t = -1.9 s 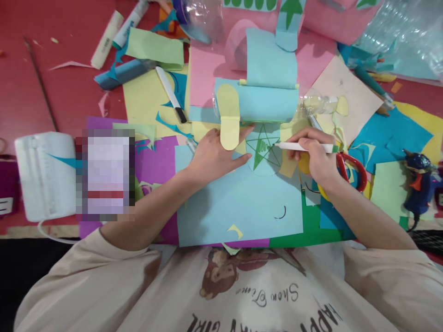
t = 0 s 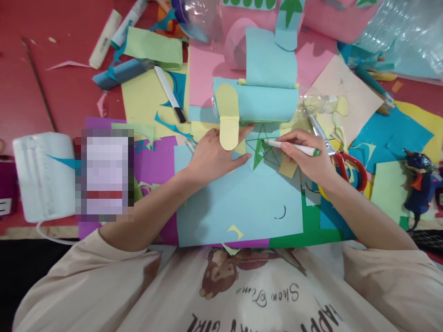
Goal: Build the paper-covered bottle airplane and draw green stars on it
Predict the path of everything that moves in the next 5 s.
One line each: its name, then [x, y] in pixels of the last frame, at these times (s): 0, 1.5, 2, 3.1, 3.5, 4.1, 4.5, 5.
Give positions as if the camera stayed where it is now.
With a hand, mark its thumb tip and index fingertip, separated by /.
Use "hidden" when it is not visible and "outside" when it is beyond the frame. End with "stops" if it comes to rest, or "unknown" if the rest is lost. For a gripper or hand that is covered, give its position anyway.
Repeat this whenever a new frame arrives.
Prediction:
right hand: [280, 143]/[277, 145] [283, 143]/[281, 149] [284, 142]/[281, 145] [285, 143]/[283, 149] stops

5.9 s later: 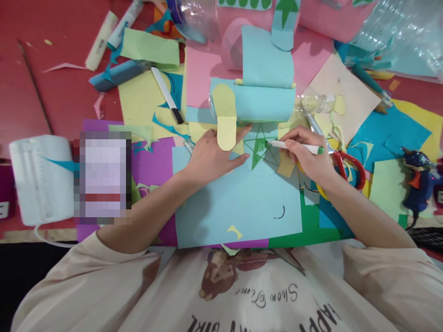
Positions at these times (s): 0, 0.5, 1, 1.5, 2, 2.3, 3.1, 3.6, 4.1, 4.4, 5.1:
right hand: [286, 142]/[283, 148] [289, 145]/[288, 152] [284, 140]/[282, 144] [282, 140]/[281, 145] [282, 143]/[278, 145] [278, 149]/[277, 150] [278, 149]/[276, 152] [277, 148]/[275, 151] [280, 145]/[278, 147] [278, 148]/[277, 154] [276, 150]/[273, 148]

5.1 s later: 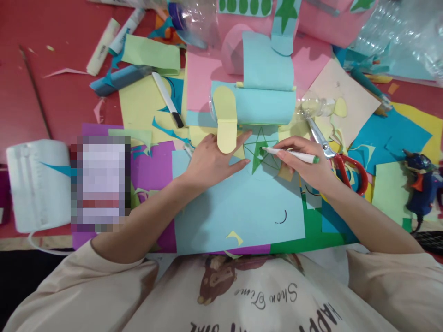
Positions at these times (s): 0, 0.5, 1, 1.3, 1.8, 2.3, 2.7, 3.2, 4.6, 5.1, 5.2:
right hand: [277, 153]/[274, 152] [275, 158]/[273, 160] [274, 158]/[270, 158] [274, 160]/[270, 160] [273, 161]/[269, 160] [274, 158]/[272, 160] [275, 158]/[271, 158] [277, 157]/[274, 159] [281, 154]/[278, 159] [282, 150]/[280, 152] [282, 149]/[279, 151]

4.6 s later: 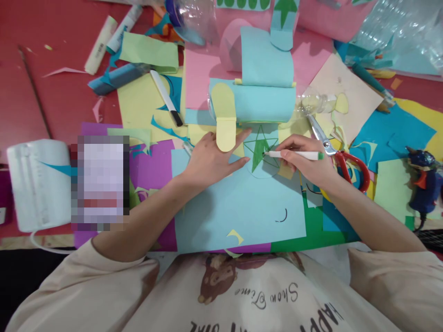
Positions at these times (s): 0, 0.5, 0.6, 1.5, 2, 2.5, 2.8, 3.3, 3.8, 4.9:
right hand: [281, 152]/[278, 157] [282, 147]/[280, 149] [282, 147]/[279, 149] [283, 151]/[282, 156] [284, 151]/[282, 156] [287, 148]/[285, 154] [288, 147]/[286, 154] [288, 147]/[287, 154] [280, 153]/[272, 151] [271, 161]/[272, 163]

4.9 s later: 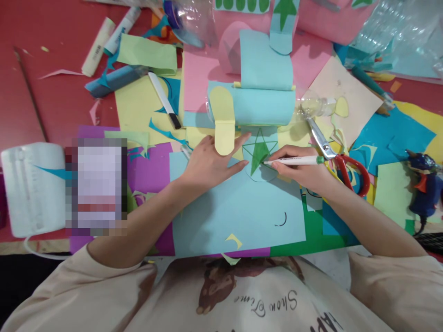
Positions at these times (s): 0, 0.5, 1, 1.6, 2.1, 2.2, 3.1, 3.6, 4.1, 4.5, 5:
left hand: [245, 159]/[246, 135] [244, 159]/[246, 135] [244, 159]/[246, 136] [239, 166]/[259, 169] [249, 171]/[259, 171] stops
right hand: [271, 165]/[271, 167] [271, 164]/[272, 166] [273, 166]/[275, 169] [275, 166]/[277, 170] [272, 163]/[272, 164] [273, 163]/[273, 166] [274, 163]/[274, 166] [275, 161]/[277, 164] [275, 162]/[275, 165] [278, 163]/[282, 167] [273, 161]/[274, 163]

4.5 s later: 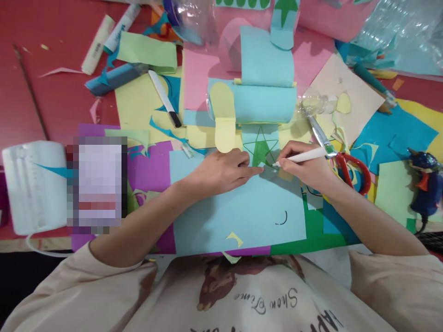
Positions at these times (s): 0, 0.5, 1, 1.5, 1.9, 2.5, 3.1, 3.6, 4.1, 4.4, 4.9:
right hand: [279, 162]/[282, 166] [274, 159]/[275, 161] [280, 159]/[282, 164] [275, 158]/[274, 161] [279, 160]/[281, 165] [277, 156]/[277, 160] [280, 161]/[282, 166] [279, 155]/[279, 160] [278, 158]/[278, 162] [282, 160]/[285, 166] [277, 154]/[278, 158]

